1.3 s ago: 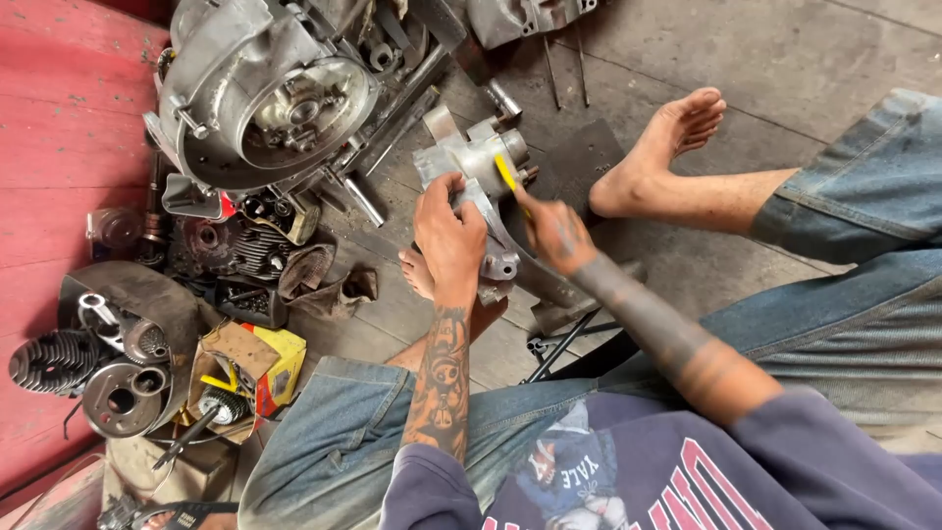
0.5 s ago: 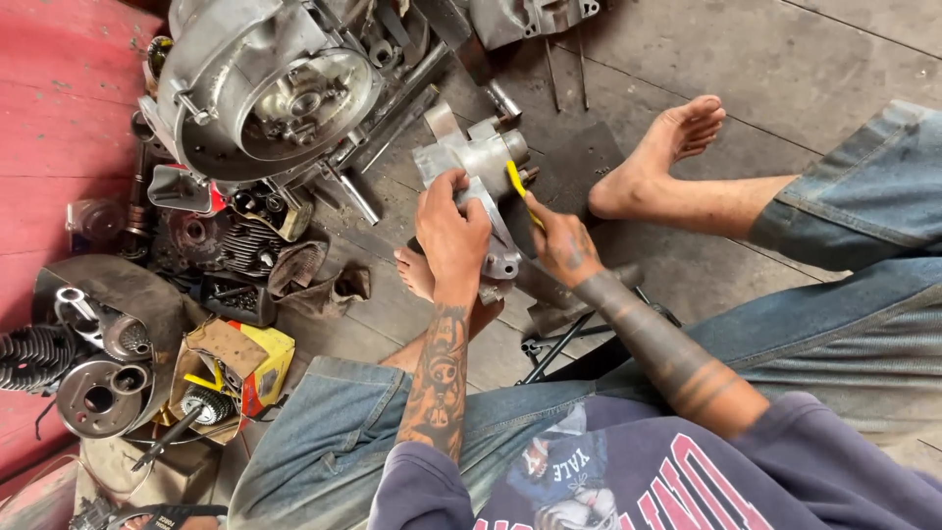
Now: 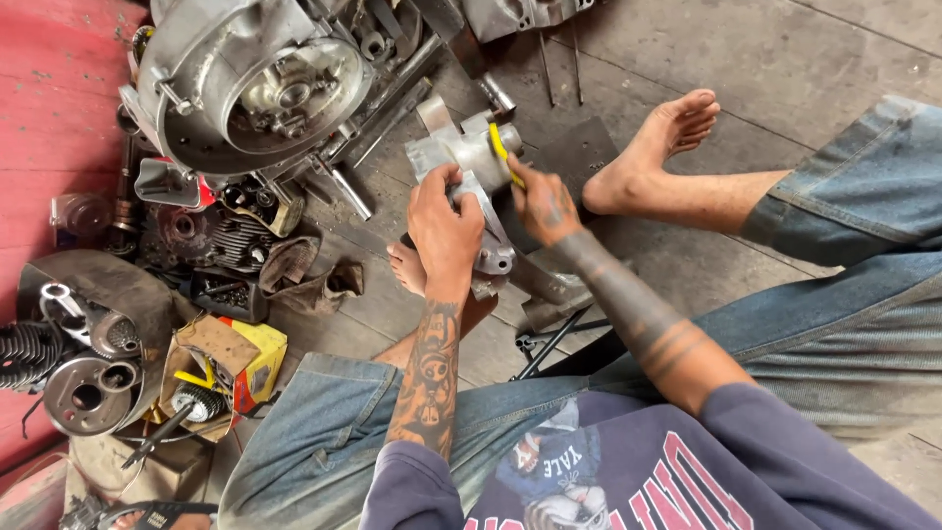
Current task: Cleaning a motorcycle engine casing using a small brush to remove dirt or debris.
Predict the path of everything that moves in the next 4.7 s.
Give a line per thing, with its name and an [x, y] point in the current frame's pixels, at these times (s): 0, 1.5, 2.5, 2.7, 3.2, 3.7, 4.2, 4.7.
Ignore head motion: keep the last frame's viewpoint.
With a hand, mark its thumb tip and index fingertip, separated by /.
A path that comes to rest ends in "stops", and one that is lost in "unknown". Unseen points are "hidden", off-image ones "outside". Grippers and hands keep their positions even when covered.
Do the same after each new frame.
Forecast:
small yellow brush: [509, 163] [515, 182] [499, 186] [503, 199] [487, 178] [489, 149] [487, 140] [505, 168]
right hand: [518, 190]/[509, 159] [535, 225]/[522, 187] [535, 220]/[510, 184] [536, 223]/[515, 190] [514, 213]/[497, 177] [505, 188]/[492, 153] [499, 175]/[488, 149] [518, 200]/[507, 178]

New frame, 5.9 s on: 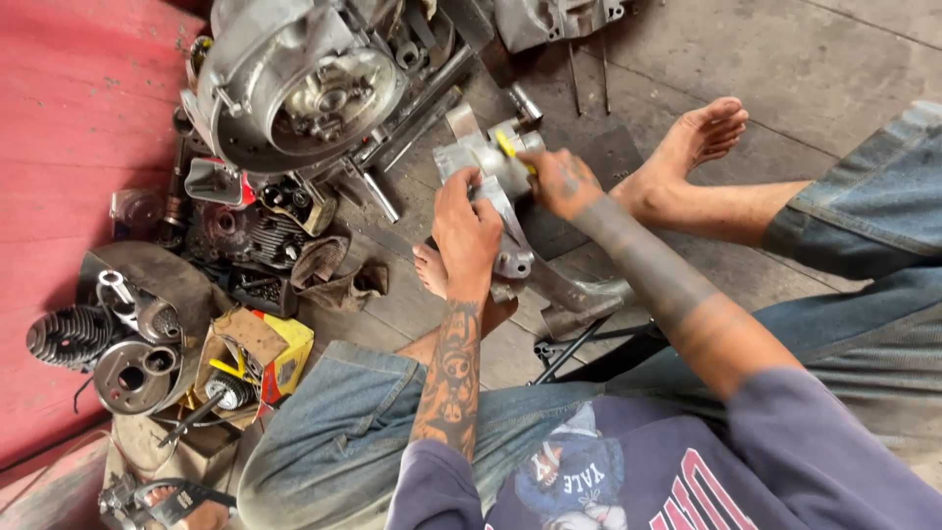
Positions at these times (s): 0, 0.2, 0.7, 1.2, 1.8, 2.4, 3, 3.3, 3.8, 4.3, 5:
small yellow brush: [517, 155] [518, 153] [493, 122] [508, 132] [501, 121] [519, 138] [513, 120] [510, 120] [501, 124] [518, 123] [524, 116]
right hand: [533, 180]/[522, 165] [541, 178]/[526, 164] [510, 133]/[497, 126] [534, 149]/[513, 133] [524, 133]/[502, 119] [547, 161]/[527, 141] [534, 139]/[516, 120] [532, 137]/[512, 119] [519, 132]/[504, 126] [531, 110]/[531, 116] [533, 109]/[532, 118]

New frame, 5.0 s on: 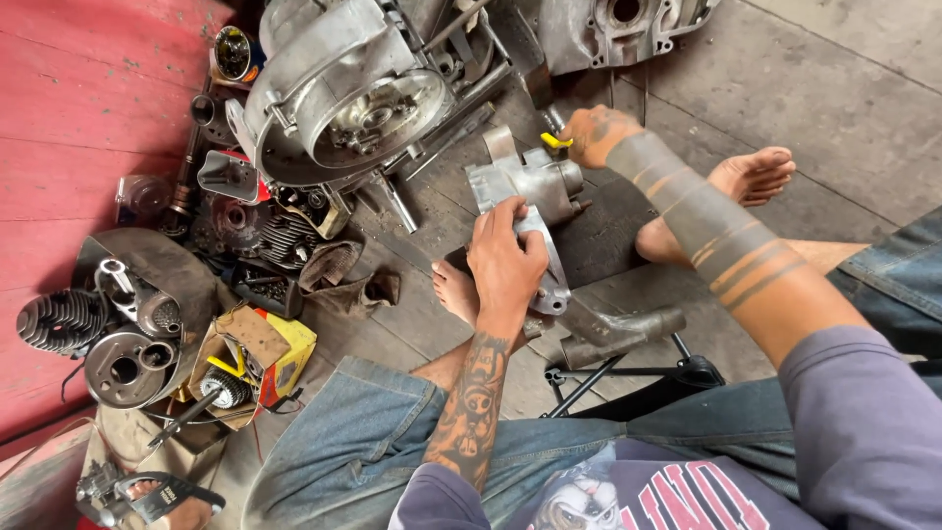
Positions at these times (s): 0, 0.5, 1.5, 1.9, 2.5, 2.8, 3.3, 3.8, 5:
small yellow brush: [559, 143] [551, 139] [589, 205] [577, 193] [563, 157] [574, 169] [572, 160] [582, 188] [581, 179]
right hand: [571, 138]/[567, 146] [573, 152]/[553, 140] [613, 235]/[597, 206] [600, 228]/[585, 195] [584, 196]/[570, 161] [595, 206]/[582, 175] [594, 183]/[580, 154] [600, 223]/[587, 191] [602, 201]/[583, 173]

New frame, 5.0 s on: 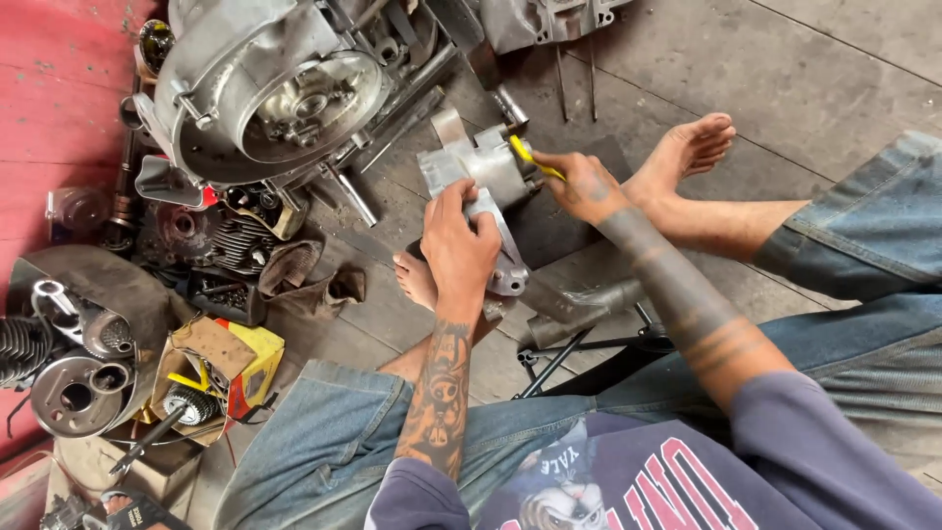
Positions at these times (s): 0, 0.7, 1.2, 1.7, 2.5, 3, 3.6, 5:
small yellow brush: [534, 162] [526, 145] [541, 171] [554, 155] [554, 202] [557, 204] [545, 181] [551, 161]
right hand: [557, 182]/[536, 156] [546, 163]/[533, 144] [563, 192]/[546, 169] [575, 174]/[555, 154] [572, 223]/[557, 200] [579, 223]/[562, 205] [561, 204]/[546, 177] [566, 181]/[551, 158]

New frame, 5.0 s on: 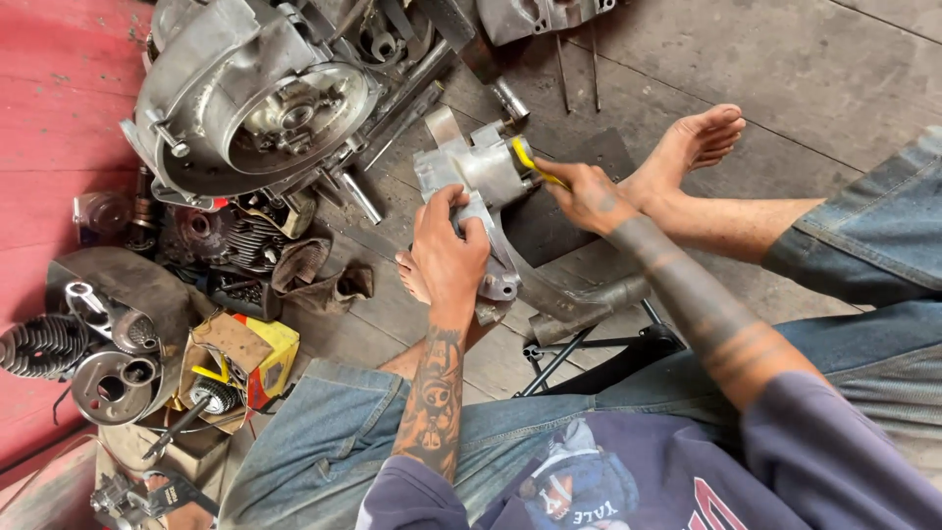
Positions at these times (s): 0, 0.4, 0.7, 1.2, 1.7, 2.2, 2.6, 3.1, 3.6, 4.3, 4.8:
small yellow brush: [536, 168] [517, 160] [524, 140] [515, 147] [529, 176] [539, 198] [549, 222] [555, 235] [528, 217] [490, 185] [512, 163]
silver engine casing half with swingarm: [481, 212] [483, 212] [481, 215] [485, 215] [484, 216] [480, 217] [481, 215] [478, 214] [463, 229] [458, 222] [447, 237]
left hand: [465, 227]/[463, 192] [466, 222]/[463, 188] [463, 226]/[460, 192] [470, 224]/[466, 189] [466, 224]/[463, 191] [461, 225]/[460, 192] [465, 220]/[462, 187] [464, 222]/[460, 188] [430, 238]/[426, 209] [459, 261]/[415, 243] [445, 289]/[420, 268]
right hand: [552, 187]/[536, 164] [544, 196]/[523, 166] [546, 165]/[525, 133] [538, 182]/[522, 151] [554, 206]/[535, 171] [568, 231]/[547, 196] [571, 249]/[550, 219] [581, 268]/[561, 238] [547, 240]/[524, 210] [514, 206]/[499, 181] [527, 167]/[526, 160]

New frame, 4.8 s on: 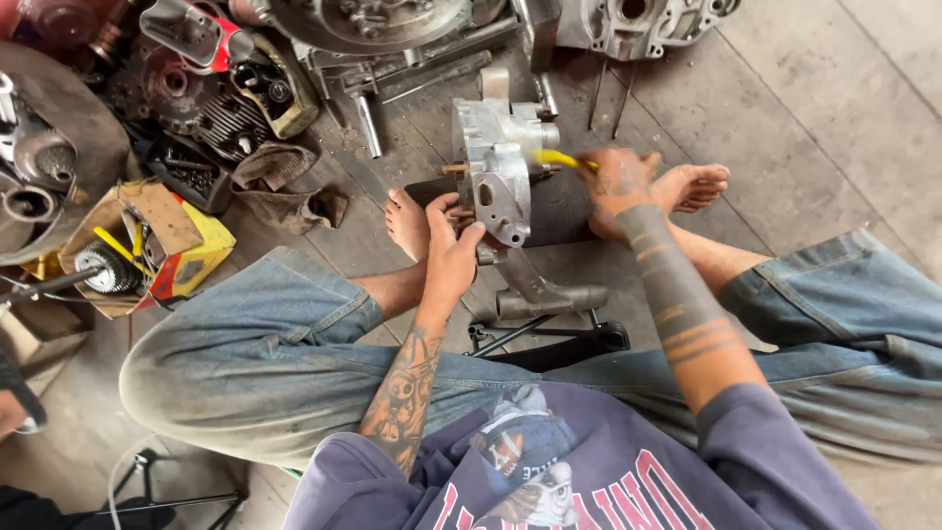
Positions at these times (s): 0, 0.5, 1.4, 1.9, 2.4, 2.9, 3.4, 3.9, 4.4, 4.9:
small yellow brush: [567, 159] [510, 171] [568, 119] [508, 228] [500, 227] [510, 235] [502, 227] [499, 231] [512, 236] [497, 234]
left hand: [479, 223]/[457, 197] [484, 230]/[477, 222] [515, 254]/[488, 233] [491, 250]/[493, 228] [486, 253]/[492, 231] [490, 262]/[488, 228] [484, 262]/[489, 228] [475, 267]/[491, 234] stops
right hand: [579, 168]/[577, 164] [527, 155]/[532, 148] [587, 124]/[592, 118] [551, 253]/[517, 224] [540, 247]/[506, 226] [548, 254]/[512, 232] [544, 226]/[513, 215] [540, 228]/[504, 217] [549, 238]/[529, 234] [534, 232]/[503, 225]

